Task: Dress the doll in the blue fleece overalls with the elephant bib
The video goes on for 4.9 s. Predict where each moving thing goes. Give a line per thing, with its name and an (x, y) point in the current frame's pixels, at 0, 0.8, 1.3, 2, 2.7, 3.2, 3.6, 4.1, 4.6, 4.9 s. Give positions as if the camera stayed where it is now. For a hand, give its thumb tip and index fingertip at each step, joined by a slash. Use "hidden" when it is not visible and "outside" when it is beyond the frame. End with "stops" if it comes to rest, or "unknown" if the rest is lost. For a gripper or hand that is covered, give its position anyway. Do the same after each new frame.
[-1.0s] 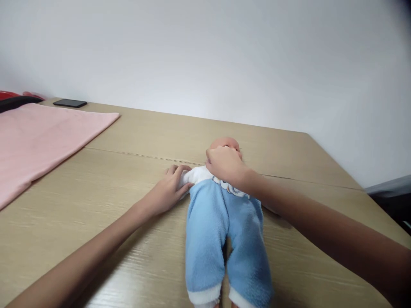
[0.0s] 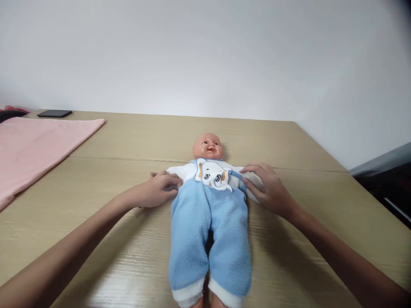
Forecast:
left hand: (180, 190)/(178, 197) (238, 180)/(238, 175) (249, 183)/(249, 180) (247, 176)/(242, 172) (235, 164)/(243, 164) (231, 164)/(239, 164) (224, 162)/(230, 160) (218, 162)/(224, 160) (226, 162)/(226, 163) (223, 161)/(223, 158)
right hand: (245, 179)/(241, 175) (287, 193)/(284, 184) (274, 191)/(283, 178) (243, 189)/(238, 185) (244, 173)/(247, 175) unknown

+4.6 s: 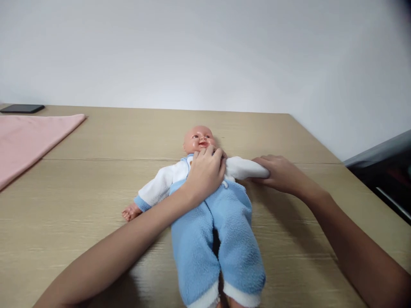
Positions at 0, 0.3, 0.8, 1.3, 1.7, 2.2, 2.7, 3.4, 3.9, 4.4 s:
baby doll in white top: (205, 180) (207, 180) (206, 181) (206, 180) (207, 179) (207, 178) (205, 176) (234, 173) (227, 174) (221, 173)
blue fleece overalls with elephant bib: (214, 220) (215, 220) (213, 222) (215, 221) (216, 219) (217, 219) (217, 219) (243, 223) (227, 227) (224, 228)
left hand: (223, 159)/(223, 160) (220, 159)/(220, 155) (180, 188)/(175, 191) (180, 182)/(177, 186) (178, 184)/(176, 183) (260, 185)/(252, 171) (260, 169)/(255, 158) (276, 141)/(273, 114) unknown
right hand: (248, 179)/(249, 169) (249, 178)/(250, 165) (234, 191)/(236, 193) (235, 179)/(238, 179) (238, 183)/(240, 183) (254, 184)/(256, 184) (260, 182)/(262, 182) (263, 183)/(261, 186) (260, 187)/(247, 183) (249, 195)/(233, 180)

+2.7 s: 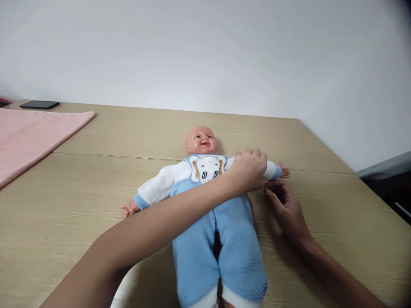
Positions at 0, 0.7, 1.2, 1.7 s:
baby doll in white top: (207, 178) (237, 177) (229, 177) (222, 175)
blue fleece overalls with elephant bib: (216, 222) (243, 229) (226, 232) (223, 233)
left hand: (264, 174)/(260, 163) (282, 145)/(280, 117) unknown
right hand: (264, 187)/(265, 187) (267, 188)/(264, 191) (263, 192)/(250, 188) (251, 200)/(236, 184)

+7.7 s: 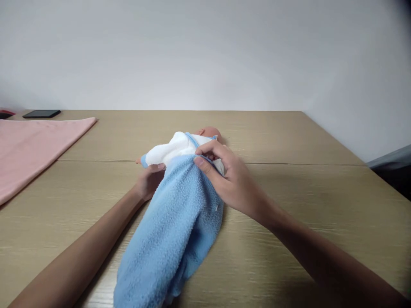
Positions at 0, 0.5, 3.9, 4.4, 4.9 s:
baby doll in white top: (187, 161) (191, 161) (242, 187) (241, 188) (234, 187)
blue fleece overalls with elephant bib: (176, 221) (179, 224) (247, 234) (247, 236) (235, 236)
left hand: (167, 166)/(169, 162) (168, 166)/(172, 158) (199, 185)/(199, 171) (203, 186)/(196, 180) unknown
right hand: (194, 158)/(195, 160) (209, 164)/(218, 162) unknown

